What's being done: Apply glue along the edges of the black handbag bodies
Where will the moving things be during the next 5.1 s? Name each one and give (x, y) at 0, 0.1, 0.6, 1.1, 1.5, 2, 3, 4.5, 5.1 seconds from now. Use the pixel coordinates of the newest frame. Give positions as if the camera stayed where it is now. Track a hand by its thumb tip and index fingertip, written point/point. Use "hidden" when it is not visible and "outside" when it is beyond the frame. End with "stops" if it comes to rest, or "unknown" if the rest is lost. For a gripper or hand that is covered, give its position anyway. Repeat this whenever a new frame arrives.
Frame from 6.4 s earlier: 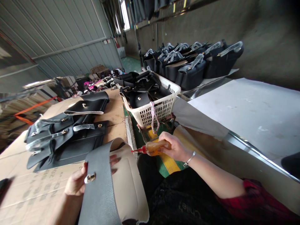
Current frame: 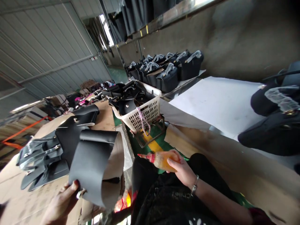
amber glue bottle with red nozzle: (163, 161) (161, 157) (145, 147) (142, 148) (144, 153) (143, 148) (143, 147) (147, 166) (149, 164)
left hand: (82, 180)/(83, 178) (80, 179)/(80, 178) (81, 179)/(81, 179) (82, 180)/(75, 187) (81, 181)/(74, 187) unknown
right hand: (167, 159)/(168, 156) (164, 157)/(167, 152) (148, 147)/(150, 147) (145, 148)/(146, 147) (147, 153)/(149, 152) (146, 147)/(148, 145) (145, 146)/(147, 144) (148, 164)/(151, 161) (151, 162)/(154, 160)

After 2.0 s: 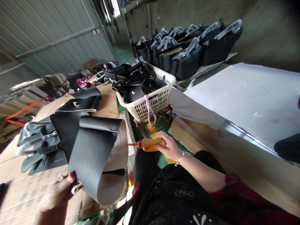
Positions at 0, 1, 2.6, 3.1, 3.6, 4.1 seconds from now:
amber glue bottle with red nozzle: (150, 145) (149, 143) (152, 164) (156, 162) (151, 154) (153, 159)
right hand: (153, 144)/(156, 142) (152, 143)/(155, 139) (155, 162)/(157, 158) (159, 161)/(161, 158) (152, 153)/(155, 150) (155, 157)/(157, 154)

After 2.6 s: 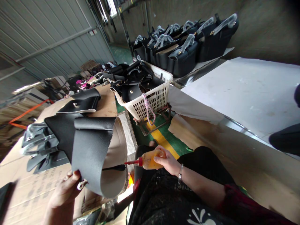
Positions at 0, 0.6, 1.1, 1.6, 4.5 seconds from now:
amber glue bottle with red nozzle: (151, 160) (154, 158) (149, 150) (151, 155) (149, 163)
left hand: (82, 175)/(73, 182) (83, 177)/(83, 178) (84, 177)/(84, 178) (86, 179)/(85, 180) (87, 179)/(92, 176)
right hand: (153, 158)/(156, 155) (157, 157)/(160, 154) (150, 149)/(153, 146) (153, 153)/(156, 150) (151, 161)/(154, 157)

